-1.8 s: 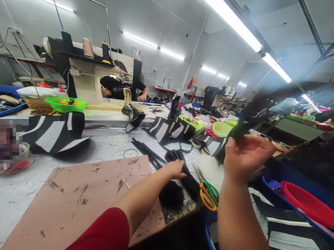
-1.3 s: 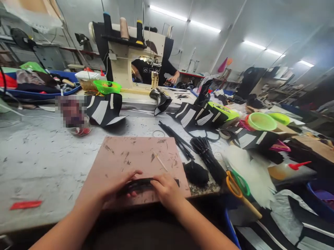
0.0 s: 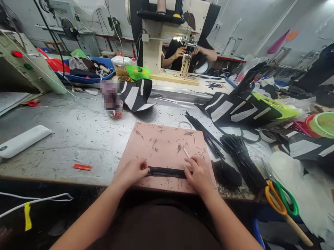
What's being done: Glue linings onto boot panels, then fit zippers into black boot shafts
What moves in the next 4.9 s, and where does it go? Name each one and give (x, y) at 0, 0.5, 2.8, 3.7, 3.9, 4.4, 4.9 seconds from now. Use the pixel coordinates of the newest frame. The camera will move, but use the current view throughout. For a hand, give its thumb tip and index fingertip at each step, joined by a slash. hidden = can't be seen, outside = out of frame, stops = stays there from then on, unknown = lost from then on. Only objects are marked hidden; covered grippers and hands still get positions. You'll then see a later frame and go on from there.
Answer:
black boot shaft panel with white lining: (137, 96) (133, 96) (137, 223) (169, 240) (170, 230) (153, 210) (156, 184)
thin marking pen: (186, 153) (197, 144) hidden hidden hidden hidden hidden
left hand: (146, 169)/(144, 171) (144, 121)/(143, 116) (123, 204)/(122, 188) (138, 246)/(143, 249) (150, 234)/(157, 234) (140, 203)/(148, 201) (146, 183)/(150, 183)
right hand: (185, 166)/(183, 161) (199, 147)/(197, 146) (162, 223)/(158, 213) (203, 245)/(197, 219) (187, 236)/(191, 213) (157, 198)/(161, 201) (161, 176)/(165, 179)

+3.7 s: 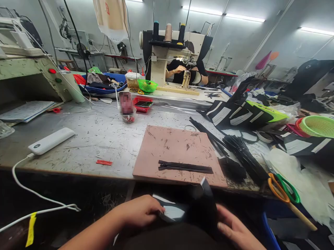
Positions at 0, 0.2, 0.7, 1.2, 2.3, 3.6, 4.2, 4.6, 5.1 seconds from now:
black boot shaft panel with white lining: (190, 210) (192, 193) (173, 172) (172, 152) (172, 148) (183, 153) (188, 152) (189, 153) (191, 155)
left hand: (163, 220)/(167, 225) (172, 209)/(178, 211) (162, 185)/(168, 183) (163, 171)/(167, 172) (167, 174)/(167, 167) (178, 183)/(179, 168) (180, 187)/(184, 173) (180, 188)/(183, 173) (183, 187)/(187, 173)
right hand: (219, 217)/(210, 202) (205, 207)/(207, 184) (175, 182)/(177, 187) (175, 167)/(178, 170) (176, 164)/(179, 168) (186, 163)/(188, 169) (195, 162)/(198, 163) (204, 168)/(205, 166) (200, 165)/(202, 166)

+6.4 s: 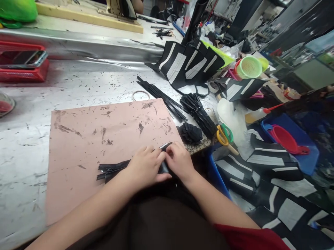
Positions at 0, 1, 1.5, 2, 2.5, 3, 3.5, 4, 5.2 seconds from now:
black zipper: (124, 165) (124, 169) (124, 166) (122, 166) (119, 167) (112, 167) (108, 170) (112, 175) hidden
black boot shaft panel with white lining: (159, 181) (151, 183) (153, 182) (150, 182) (152, 181) (150, 175) (150, 175) (152, 185) (146, 221)
yellow-handled scissors: (221, 133) (212, 159) (180, 177) (187, 173) (214, 119) (216, 132) stops
small black zipper offcut: hidden hidden (163, 134) (163, 134) (163, 134) (186, 125) hidden hidden hidden
left hand: (167, 175)/(160, 159) (155, 167)/(161, 157) (155, 164)/(160, 154) (154, 162)/(160, 154) (154, 161)/(160, 150) (153, 159)/(151, 150) (156, 155)/(155, 155) (157, 158)/(161, 155) (140, 227)/(139, 206)
right hand: (165, 152)/(166, 155) (206, 158)/(206, 146) (170, 176)/(167, 169) (178, 171)/(174, 171) (212, 123)/(211, 119) (187, 128)/(183, 121) (186, 140)/(181, 139) (163, 151)/(160, 155) (164, 225)/(157, 216)

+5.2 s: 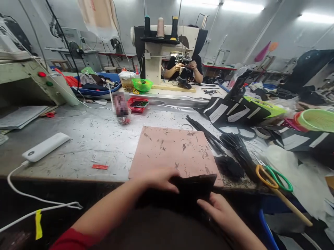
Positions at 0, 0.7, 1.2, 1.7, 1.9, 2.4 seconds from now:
black boot shaft panel with white lining: (183, 194) (186, 93) (175, 151) (175, 149) (173, 148) (174, 156)
left hand: (179, 195)/(179, 185) (142, 98)/(143, 95) (161, 170)/(161, 172) (160, 172)/(155, 174) (155, 152)/(149, 148) (157, 183)/(160, 179)
right hand: (195, 199)/(189, 199) (210, 97)/(213, 101) unknown

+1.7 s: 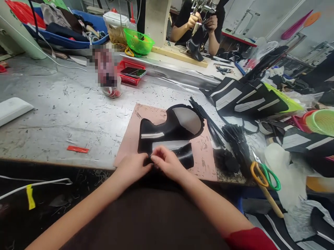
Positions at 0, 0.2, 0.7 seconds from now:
black boot shaft panel with white lining: (171, 139) (170, 139) (169, 148)
left hand: (150, 163)/(144, 165) (146, 141)/(139, 134) (145, 176)/(149, 172)
right hand: (153, 160)/(154, 161) (150, 157)/(153, 157) (154, 153)/(158, 155)

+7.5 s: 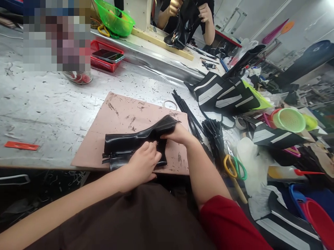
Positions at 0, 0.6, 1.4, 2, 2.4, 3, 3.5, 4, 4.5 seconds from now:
black zipper: (127, 153) (124, 154) (134, 157) stops
black boot shaft panel with white lining: (138, 142) (139, 141) (142, 149) (141, 144) stops
thin marking pen: hidden hidden (190, 150) (142, 153) (140, 155) (140, 156) (143, 153) stops
left hand: (156, 175)/(156, 154) (153, 172)/(154, 154) (133, 183)/(137, 167) stops
right hand: (162, 138)/(159, 129) (172, 134)/(175, 127) (179, 143)/(173, 144) (137, 152)/(138, 157) (135, 154)/(136, 158) (136, 155)/(137, 160) (140, 151)/(141, 156) (139, 152)/(140, 157) (139, 153)/(141, 159)

